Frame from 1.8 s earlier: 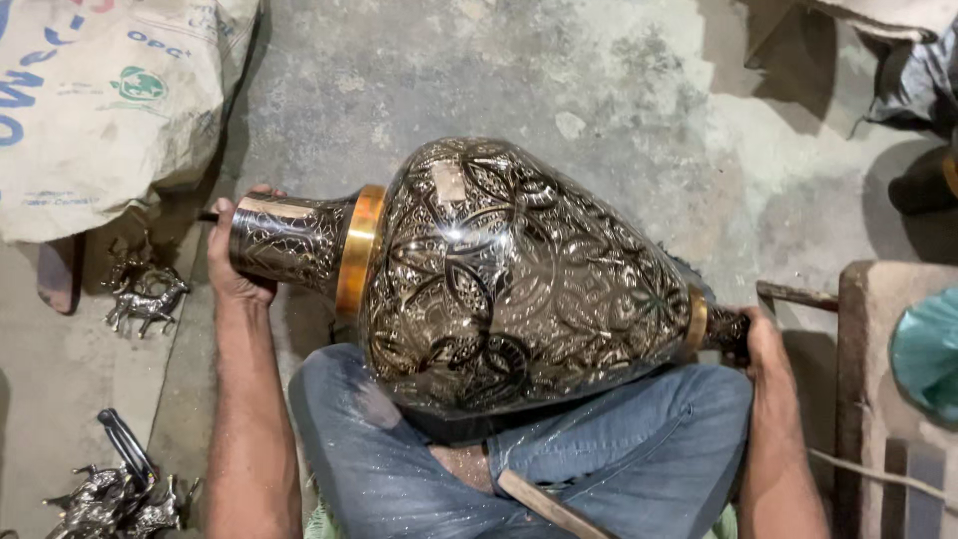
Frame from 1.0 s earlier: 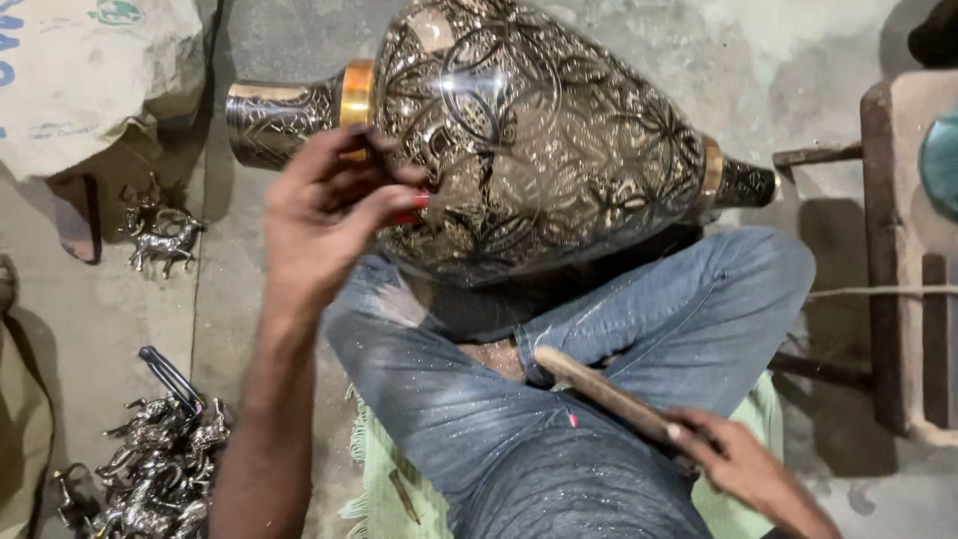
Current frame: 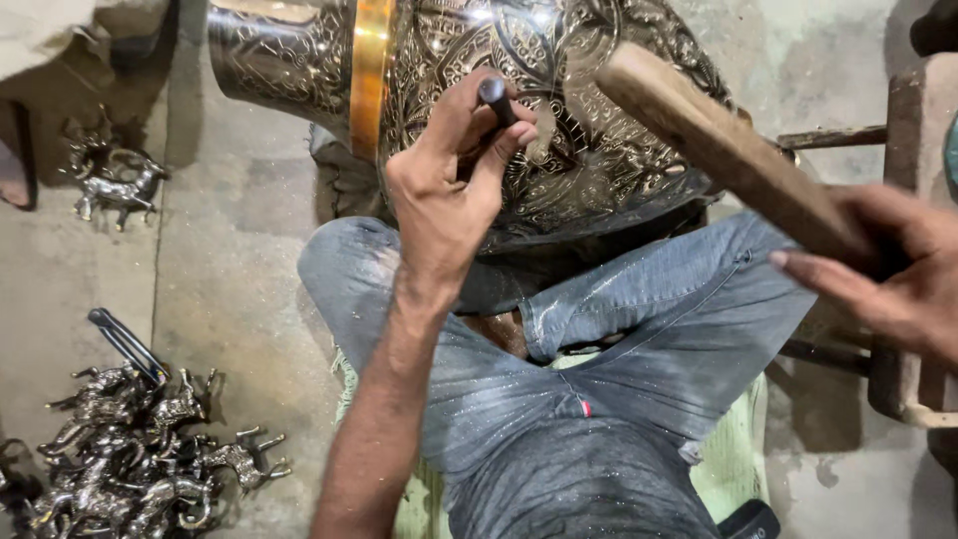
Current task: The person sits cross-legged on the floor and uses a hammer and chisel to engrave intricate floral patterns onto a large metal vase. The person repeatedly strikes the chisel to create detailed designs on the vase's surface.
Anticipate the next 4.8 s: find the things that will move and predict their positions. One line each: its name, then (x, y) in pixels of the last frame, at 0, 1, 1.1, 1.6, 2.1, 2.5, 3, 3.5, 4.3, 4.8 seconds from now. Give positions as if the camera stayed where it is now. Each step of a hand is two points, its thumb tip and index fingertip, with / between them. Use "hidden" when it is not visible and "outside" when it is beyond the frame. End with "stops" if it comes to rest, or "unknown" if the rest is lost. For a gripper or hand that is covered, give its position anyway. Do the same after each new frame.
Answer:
small metal chisel: (501, 108) hidden hidden (528, 135) (551, 99) (552, 104) (507, 169) (517, 148) (532, 117) (522, 115)
wooden mallet stick: (756, 172) (564, 125) (626, 131) (673, 113) (720, 113) (758, 112) (728, 114) (530, 161) (693, 118) (768, 113)
left hand: (511, 117)/(501, 73) (526, 149)/(507, 142) (525, 149)/(508, 142) (528, 134)/(529, 97) (539, 126)/(551, 60) (558, 125)/(551, 81) (536, 166)/(512, 134) (499, 198)/(466, 193) (538, 133)/(538, 83) (530, 137)/(528, 93)
right hand: (775, 261)/(796, 220) (799, 195)/(817, 134) (799, 196)/(818, 133) (807, 191)/(824, 128) (813, 179)/(827, 129) (806, 180)/(816, 130) (803, 179)/(810, 127) (788, 202)/(791, 151) (762, 190)/(774, 145) (753, 179)/(778, 148)

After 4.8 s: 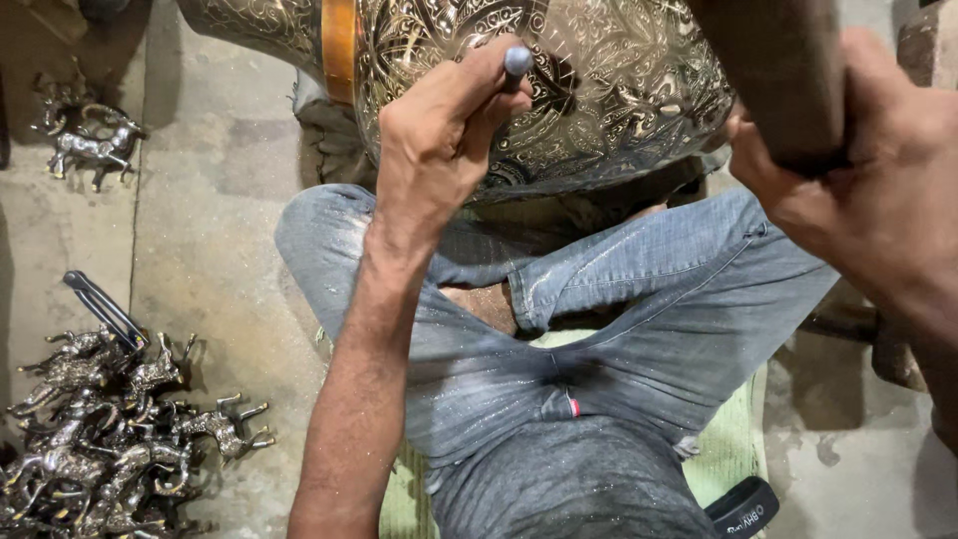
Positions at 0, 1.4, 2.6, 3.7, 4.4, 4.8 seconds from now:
small metal chisel: (513, 72) (526, 68) (508, 86) (517, 54) (531, 82) (504, 98)
wooden mallet stick: (771, 60) (738, 57) (590, 53) (609, 87) (642, 95) (614, 86)
left hand: (522, 96)/(519, 46) (528, 85)/(534, 47) (524, 90)/(529, 35) (527, 66)/(552, 19) (511, 105)/(537, 60) (485, 92)/(500, 56)
right hand: (755, 139)/(781, 103) (717, 123)/(750, 99) (673, 133)/(692, 94) (629, 182)/(656, 148) (673, 179)/(690, 155) (695, 177)/(701, 136)

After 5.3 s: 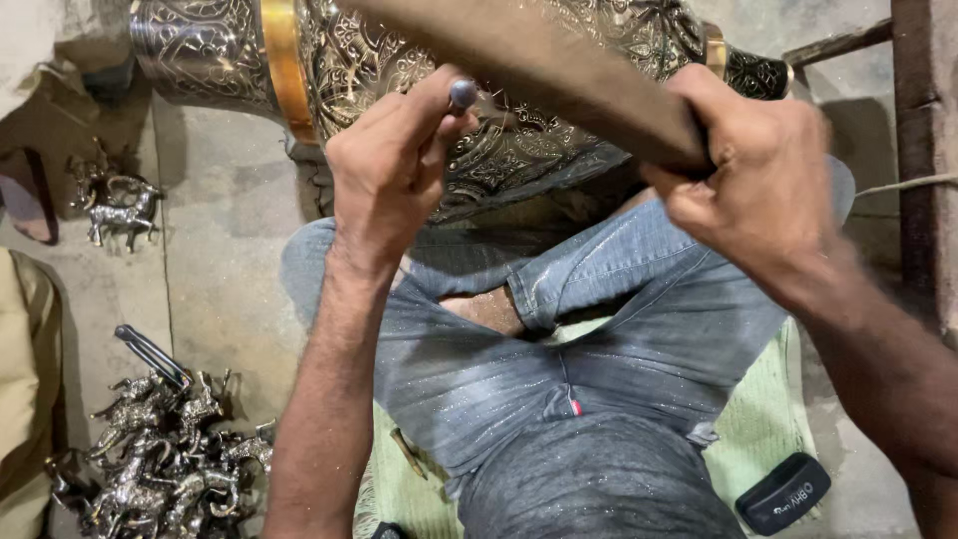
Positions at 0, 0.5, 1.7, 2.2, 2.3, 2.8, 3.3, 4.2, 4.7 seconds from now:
small metal chisel: (460, 100) (462, 101) hidden (474, 106) (480, 114) (295, 47) (301, 53) (442, 115) (443, 110)
wooden mallet stick: (546, 67) (521, 77) (502, 84) (563, 65) (592, 58) (601, 106) (792, 184) (590, 81) (529, 22)
left hand: (456, 107)/(457, 79) (456, 112)/(460, 64) (447, 119)/(471, 109) (464, 122)/(477, 91) (459, 115)/(487, 93) (348, 57)/(331, 46) (321, 72)/(297, 24) (455, 135)/(450, 78) (432, 149)/(440, 83)
right hand: (647, 149)/(659, 121) (640, 157)/(643, 117) (635, 117)/(623, 91) (680, 124)/(675, 100) (658, 122)/(655, 100) (684, 157)/(679, 133) (696, 234)/(714, 228) (708, 110)/(719, 80) (733, 68)/(694, 14)

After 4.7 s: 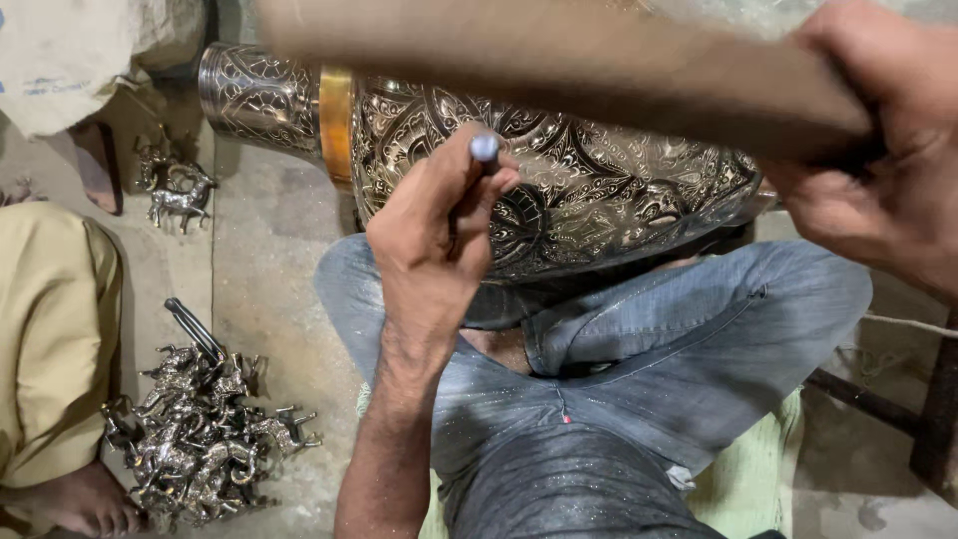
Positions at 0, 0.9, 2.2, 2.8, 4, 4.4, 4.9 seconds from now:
small metal chisel: (486, 154) hidden hidden hidden (475, 155) (463, 113) (495, 155)
wooden mallet stick: (591, 67) (599, 137) (577, 123) (575, 130) (776, 74) (642, 94) (626, 101)
left hand: (471, 187)/(487, 131) (493, 183)/(498, 168) (503, 164)/(498, 157) (498, 177)/(506, 158) (493, 177)/(476, 144) (479, 129)/(473, 99) (490, 181)/(499, 122)
right hand: (797, 154)/(767, 94) (795, 176)/(766, 121) (766, 182)/(755, 120) (756, 159)/(740, 146) (737, 141)/(741, 116) (746, 166)/(758, 131) (764, 149)/(776, 112)

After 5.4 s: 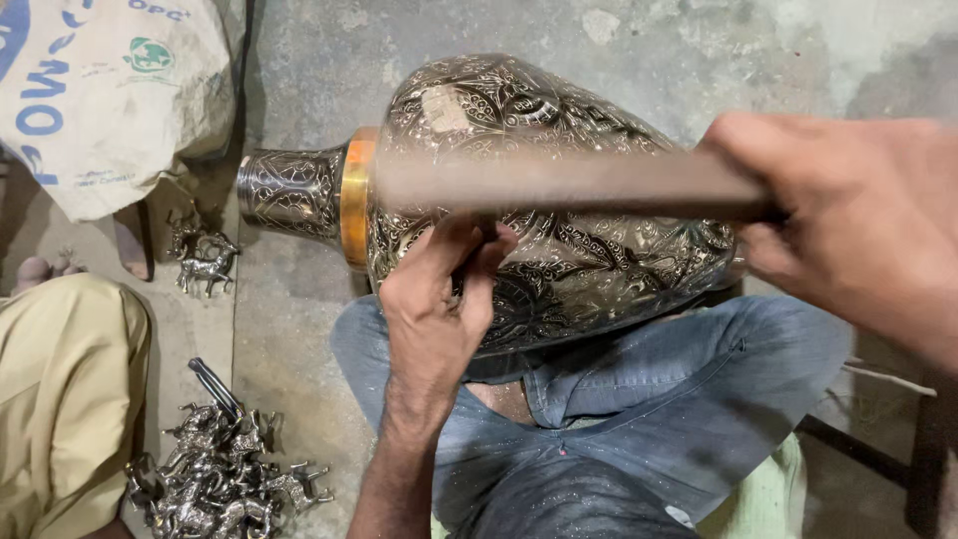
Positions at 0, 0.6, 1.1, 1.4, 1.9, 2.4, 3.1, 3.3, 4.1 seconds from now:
small metal chisel: (486, 229) (482, 226) (479, 223) (478, 218) (471, 212) (460, 213) (442, 194) (518, 209) (552, 248)
wooden mallet stick: (584, 183) (555, 201) (529, 174) (507, 94) (652, 81) (683, 76) (739, 238) (681, 304) (670, 284)
left hand: (489, 243)/(497, 227) (492, 242)/(497, 222) (485, 243)/(490, 219) (466, 248)/(472, 193) (462, 244)/(467, 187) (479, 234)/(465, 205) (443, 217)/(449, 180) (507, 230)/(532, 205) (515, 246)/(544, 240)
right hand: (737, 211)/(719, 173) (732, 200)/(695, 172) (706, 193)/(695, 167) (702, 190)/(672, 163) (705, 185)/(693, 163) (748, 186)/(746, 143) (693, 338)/(717, 296) (657, 393)/(665, 363) (659, 392)/(687, 353)

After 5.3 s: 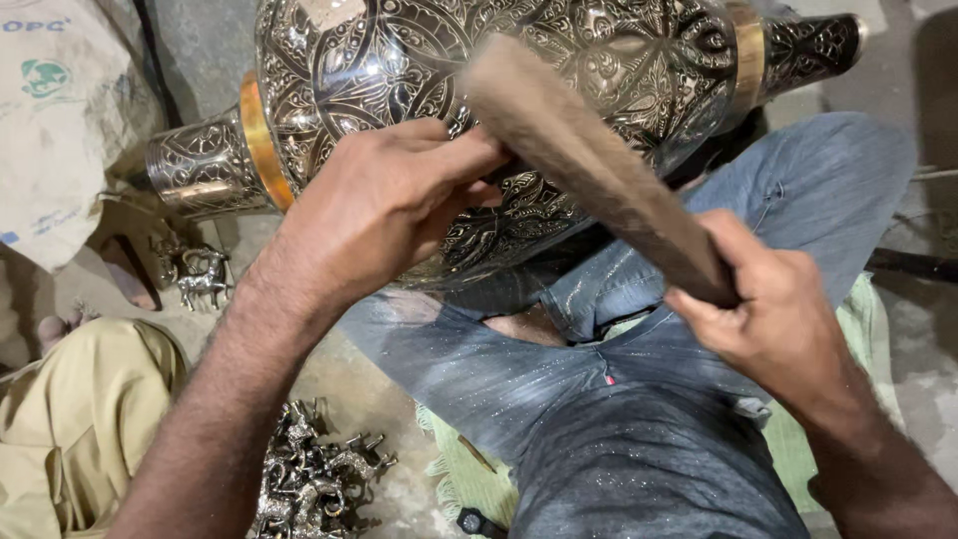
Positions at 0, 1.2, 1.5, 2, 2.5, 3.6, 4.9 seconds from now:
wooden mallet stick: (602, 172) (791, 149) (606, 149) (798, 144) (718, 190) (757, 175) (720, 171)
left hand: (478, 177)/(504, 155) (490, 181)/(509, 163) (490, 185)/(511, 167) (490, 179)/(519, 168) (492, 180)/(528, 160) (489, 188)/(518, 163) (471, 187)/(502, 176)
right hand: (668, 278)/(690, 256) (645, 269)/(656, 246) (651, 273)/(662, 256) (644, 266)/(668, 264) (651, 249)/(672, 231) (639, 249)/(666, 232) (633, 247)/(653, 238)

